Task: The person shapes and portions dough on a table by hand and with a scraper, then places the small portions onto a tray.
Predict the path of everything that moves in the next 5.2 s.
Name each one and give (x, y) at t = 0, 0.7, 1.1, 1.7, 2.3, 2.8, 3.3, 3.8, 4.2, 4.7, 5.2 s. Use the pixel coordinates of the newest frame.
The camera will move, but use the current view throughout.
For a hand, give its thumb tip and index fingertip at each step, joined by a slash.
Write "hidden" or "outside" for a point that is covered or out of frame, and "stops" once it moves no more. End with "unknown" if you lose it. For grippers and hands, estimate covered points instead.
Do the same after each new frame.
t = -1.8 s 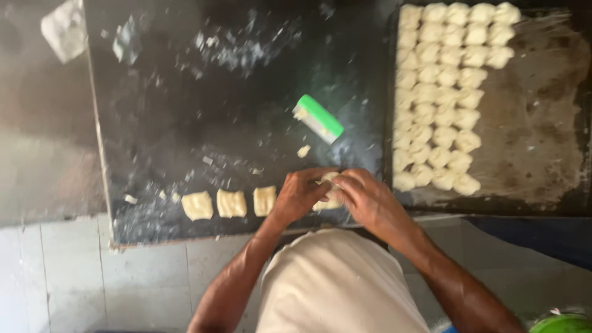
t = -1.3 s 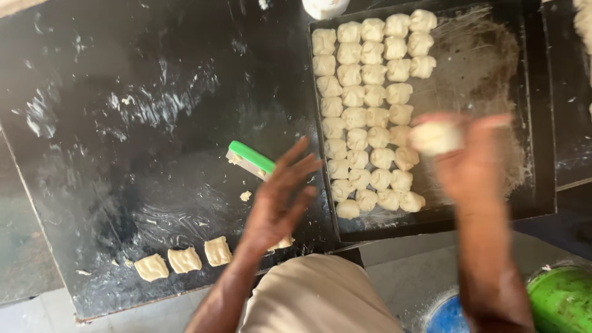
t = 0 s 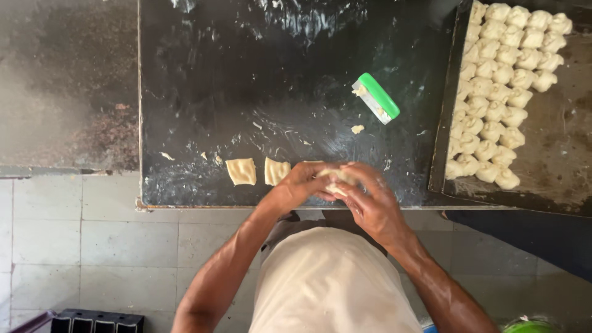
green-handled dough scraper: (376, 98) (376, 98) (376, 98) (376, 98) (376, 98) (376, 98) (376, 98) (376, 98) (376, 98) (367, 70) (351, 59)
small dough piece: (335, 180) (368, 155) (344, 149) (348, 102) (337, 83) (356, 100) (375, 118) (426, 129) (559, 67) (553, 67) (553, 67)
small dough piece: (311, 164) (311, 164) (311, 164) (311, 164) (311, 164) (311, 164) (311, 164) (311, 164) (311, 164) (301, 145) (269, 136)
dough scrap: (357, 129) (357, 129) (357, 129) (357, 129) (357, 129) (357, 129) (357, 129) (357, 129) (357, 129) (357, 129) (334, 100)
left hand: (333, 178)/(345, 163) (354, 155)/(354, 148) (342, 154)/(340, 137) (346, 108)/(339, 90) (337, 85)/(332, 63) (353, 105)/(353, 88) (361, 131)/(373, 115) (401, 150)/(421, 130) (319, 101)/(325, 95) (291, 156)/(301, 144) (264, 141)/(269, 131)
right hand: (339, 194)/(341, 171) (430, 161)/(414, 156) (371, 106)/(369, 95) (349, 145)/(350, 134) (340, 115)/(332, 104) (341, 141)/(332, 127) (372, 122)/(379, 92) (419, 144)/(430, 122) (568, 62)/(569, 58) (354, 84)/(350, 67) (334, 88)/(334, 81)

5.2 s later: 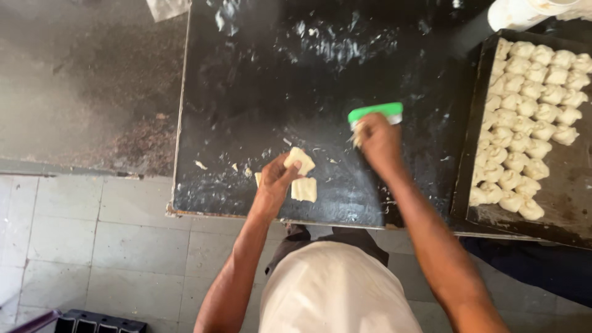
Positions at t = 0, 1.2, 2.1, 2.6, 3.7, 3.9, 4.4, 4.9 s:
small dough piece: (299, 161) (374, 195) (553, 138) stops
small dough piece: (303, 189) (303, 189) (303, 189) (299, 181) (335, 179) (334, 184) (350, 188) (372, 192)
small dough piece: (260, 179) (260, 179) (260, 177) (260, 175) (306, 138) stops
left hand: (296, 164)/(300, 157) (375, 202)/(386, 181) (306, 136)/(319, 125) (301, 195)/(307, 180) (333, 177)/(336, 163) (337, 190)/(342, 180) (350, 200)/(355, 179) (365, 190)/(366, 177)
right hand: (360, 126)/(361, 120) (385, 195)/(386, 183) (583, 129)/outside unknown

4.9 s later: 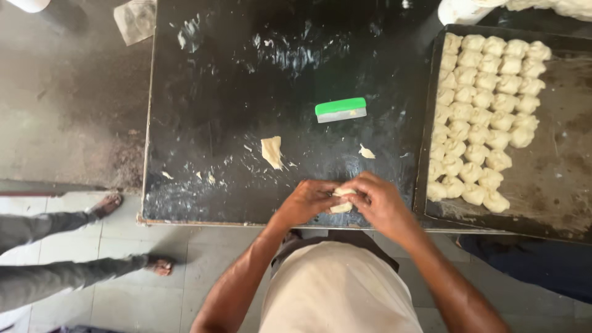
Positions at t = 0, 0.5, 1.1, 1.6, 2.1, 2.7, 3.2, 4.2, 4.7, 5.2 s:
green-handled dough scraper: (340, 110) (340, 110) (340, 110) (340, 110) (340, 110) (343, 169) (364, 162) stops
large dough slab: (546, 6) (546, 6) (546, 6) (546, 6) (546, 6) (546, 6) (546, 6) outside outside (331, 73)
small dough piece: (342, 199) (367, 188) outside (536, 164) (536, 164) (536, 164) hidden hidden hidden hidden
small dough piece: (272, 152) (272, 152) (272, 152) (275, 147) (291, 185) (208, 175) hidden hidden (213, 168) (213, 168)
left hand: (338, 196)/(341, 183) (320, 191)/(328, 173) (268, 140)/(249, 119) (275, 151)/(271, 133) (294, 184)/(292, 172) (217, 178)/(215, 168) (300, 143)/(290, 122) outside outside outside
right hand: (348, 194)/(348, 172) (384, 179)/(377, 175) outside (469, 148)/(471, 136) (326, 140)/(329, 135) (358, 172)/(371, 148) outside outside unknown

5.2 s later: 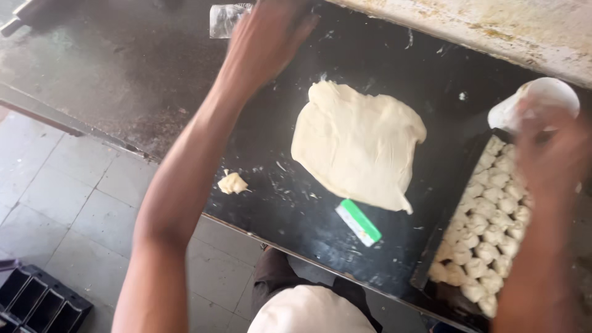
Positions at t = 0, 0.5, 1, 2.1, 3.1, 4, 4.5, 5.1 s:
green-handled dough scraper: (358, 222) (359, 222) (399, 234) stops
large dough slab: (357, 145) (357, 145) (362, 143) (366, 137) (366, 137) (366, 137) (366, 137) (366, 143)
small dough piece: (232, 183) (237, 170) hidden hidden hidden hidden hidden hidden
left hand: (310, 24)/(302, 6) (242, 169)/(247, 160) (350, 165)/(361, 134) (313, 168)/(306, 135) (316, 174)/(309, 138) (315, 167)/(309, 131) (313, 166)/(303, 134) (348, 124)/(347, 111)
right hand: (531, 99)/(529, 101) (363, 240)/(371, 219) (336, 158)/(363, 139) (370, 232)/(388, 219) (367, 230)/(387, 215) (364, 232)/(382, 223) (520, 102)/(534, 114) (414, 140)/(368, 146)

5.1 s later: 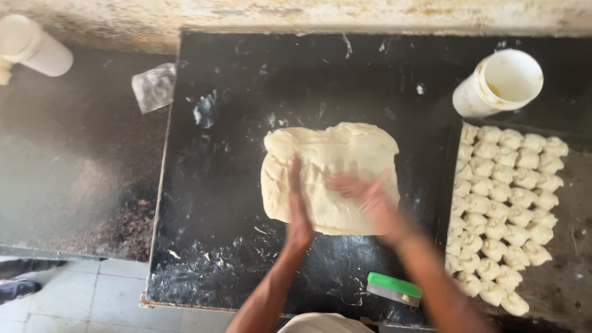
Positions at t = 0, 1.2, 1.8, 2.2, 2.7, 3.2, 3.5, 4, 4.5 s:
large dough slab: (330, 179) (335, 174) (354, 181) (339, 190) (332, 176) (324, 201) (330, 195) (324, 159) (322, 165)
left hand: (301, 191)/(297, 159) (286, 139)/(262, 112) (248, 184)/(266, 152) (253, 292)/(267, 239) (321, 254)/(318, 206) (320, 179)/(310, 155) (309, 158)/(295, 124) (309, 209)/(285, 155) (312, 287)/(306, 231)
right hand: (381, 180)/(333, 189) (387, 137)/(403, 111) (430, 164)/(432, 118) (414, 276)/(409, 242) (317, 246)/(341, 215) (308, 164)/(318, 130) (338, 170)/(346, 132) (344, 199)/(357, 161) (316, 246)/(325, 208)

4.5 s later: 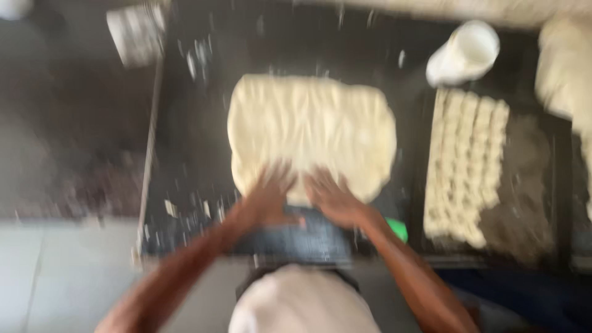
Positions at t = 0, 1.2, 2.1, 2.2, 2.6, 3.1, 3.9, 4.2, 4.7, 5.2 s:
green-handled dough scraper: (396, 230) (396, 230) (396, 230) (396, 230) (396, 230) (396, 230) (370, 243) (360, 248) (328, 222) (246, 96)
large dough slab: (312, 139) (313, 154) (305, 158) (309, 171) (308, 170) (305, 163) (309, 161) (295, 163) stops
left hand: (305, 244)/(296, 198) (249, 184)/(240, 160) (288, 177)/(279, 142) (291, 155)/(282, 117) (281, 174)/(275, 138) (334, 234)/(327, 188) (335, 229)/(323, 183) (278, 218)/(270, 179) (189, 168)/(177, 146) (191, 161)/(185, 139)
right hand: (309, 207)/(313, 178) (454, 27)/(457, 55) (286, 165)/(287, 138) (298, 143)/(297, 124) (294, 187)/(297, 153) (349, 170)/(345, 193) (334, 229)/(333, 192) (357, 243)/(363, 219) (317, 215)/(329, 200) (237, 111)/(240, 91)

